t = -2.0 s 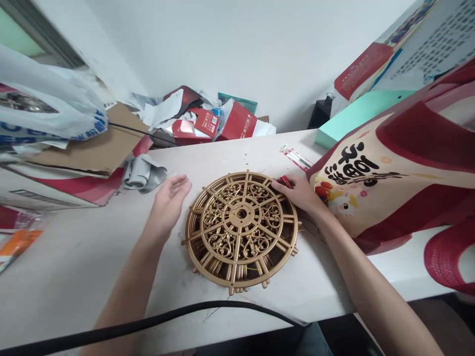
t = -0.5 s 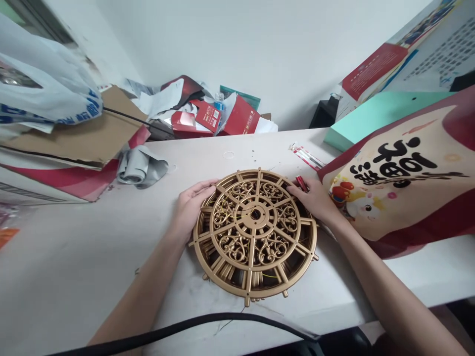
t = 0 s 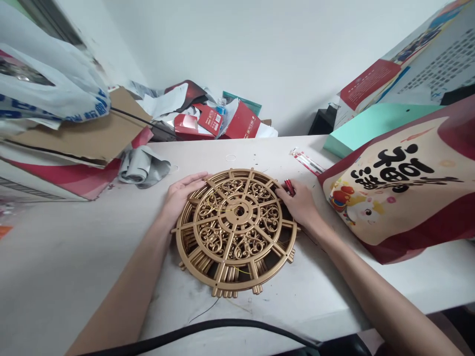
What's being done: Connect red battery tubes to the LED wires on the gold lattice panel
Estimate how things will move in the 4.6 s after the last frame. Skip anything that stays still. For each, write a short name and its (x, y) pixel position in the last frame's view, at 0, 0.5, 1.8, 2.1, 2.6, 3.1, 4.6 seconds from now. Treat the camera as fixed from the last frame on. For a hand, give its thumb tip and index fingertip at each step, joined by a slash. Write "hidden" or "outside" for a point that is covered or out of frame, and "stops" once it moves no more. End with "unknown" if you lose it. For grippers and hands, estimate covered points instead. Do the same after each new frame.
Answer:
red batteries: (289, 188) (312, 193) (297, 196) (301, 192) (282, 174) (261, 193) (245, 195)
left hand: (209, 182)/(211, 176) (221, 198)/(217, 194) (218, 194)/(221, 191) (217, 189)/(224, 187) (224, 195)/(228, 190) (230, 197)/(233, 194) (222, 198)/(223, 192)
right hand: (278, 188)/(285, 196) (308, 175)/(296, 176) (295, 185)/(294, 180) (297, 183)/(297, 178) (279, 181)/(277, 171) (261, 203)/(256, 190) (265, 195)/(273, 200)

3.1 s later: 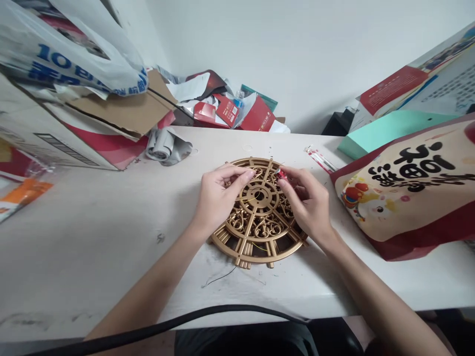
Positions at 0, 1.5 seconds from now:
red batteries: (282, 175) (268, 174)
left hand: (255, 173)/(256, 173) (248, 174)/(247, 170)
right hand: (281, 184)/(278, 172) (287, 175)/(292, 182)

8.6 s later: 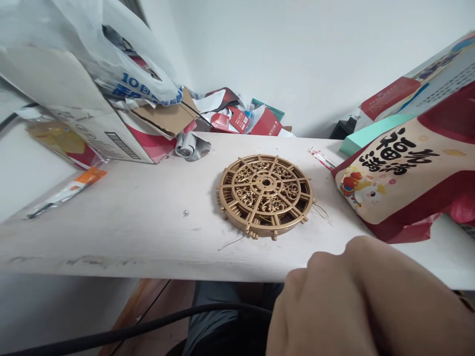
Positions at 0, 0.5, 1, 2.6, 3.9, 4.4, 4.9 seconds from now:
red batteries: hidden (318, 170) (318, 169) (323, 160) (301, 166) stops

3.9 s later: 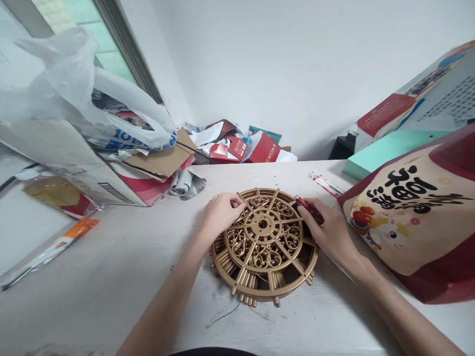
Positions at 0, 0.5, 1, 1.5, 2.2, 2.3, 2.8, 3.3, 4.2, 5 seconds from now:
red batteries: (305, 205) (307, 208) (305, 216) (289, 218) (285, 223) (285, 221) (285, 222) (284, 222) (281, 219) (264, 203)
left hand: (245, 204)/(245, 209) (252, 194)/(251, 195) (268, 209)/(266, 210) (266, 215)/(265, 209) (268, 217)/(267, 210) (271, 218)/(271, 212) (276, 223)/(277, 216) (276, 223)/(278, 218) (263, 209)/(259, 211) (244, 198)/(238, 203)
right hand: (300, 209)/(298, 207) (301, 210)/(296, 205) (306, 213)/(303, 214) (295, 224)/(299, 226) (288, 231)/(275, 227) (288, 232)/(272, 220) (287, 236)/(273, 217) (286, 235)/(273, 215) (288, 211)/(280, 230) (243, 213)/(245, 210)

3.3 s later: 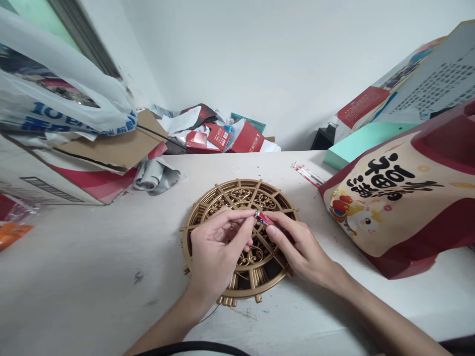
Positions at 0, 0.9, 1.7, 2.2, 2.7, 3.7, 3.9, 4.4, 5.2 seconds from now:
red batteries: (265, 219) (261, 215) (243, 199) (234, 192) (259, 220) (261, 224) (262, 225) (260, 226) (249, 210)
left hand: (256, 220)/(258, 215) (241, 205)/(237, 208) (219, 193)/(213, 200) (210, 191)/(205, 198) (237, 206)/(227, 187) (246, 215)/(233, 190) (246, 213)/(237, 193) (244, 214)/(240, 205) (243, 212)/(241, 200)
right hand: (267, 233)/(252, 212) (269, 207)/(260, 227) (220, 210)/(223, 206) (251, 194)/(250, 197) (254, 206)/(250, 206) (254, 210)/(250, 211) (254, 213)/(250, 214) (253, 211)/(248, 207) (247, 223)/(241, 199)

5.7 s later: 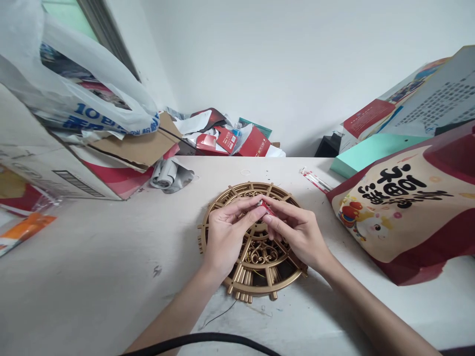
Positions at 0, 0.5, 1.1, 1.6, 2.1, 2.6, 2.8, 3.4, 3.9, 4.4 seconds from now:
red batteries: (268, 209) (268, 210) (268, 211) (253, 198) (249, 195) (251, 196) (253, 196) (255, 197) (258, 202) (258, 204)
left hand: (264, 209)/(261, 199) (258, 205)/(253, 194) (253, 201)/(248, 193) (235, 193)/(230, 188) (230, 191)/(226, 186) (231, 192)/(227, 186) (232, 191)/(230, 186) (234, 192)/(232, 187) (239, 192)/(238, 186) (239, 193)/(237, 188)
right hand: (266, 222)/(260, 198) (279, 217)/(274, 201) (244, 248)/(236, 246) (260, 233)/(252, 227) (285, 206)/(279, 202) (278, 206)/(274, 211) (277, 205)/(273, 213) (275, 209)/(272, 218) (276, 217)/(277, 226) (275, 220)/(275, 222)

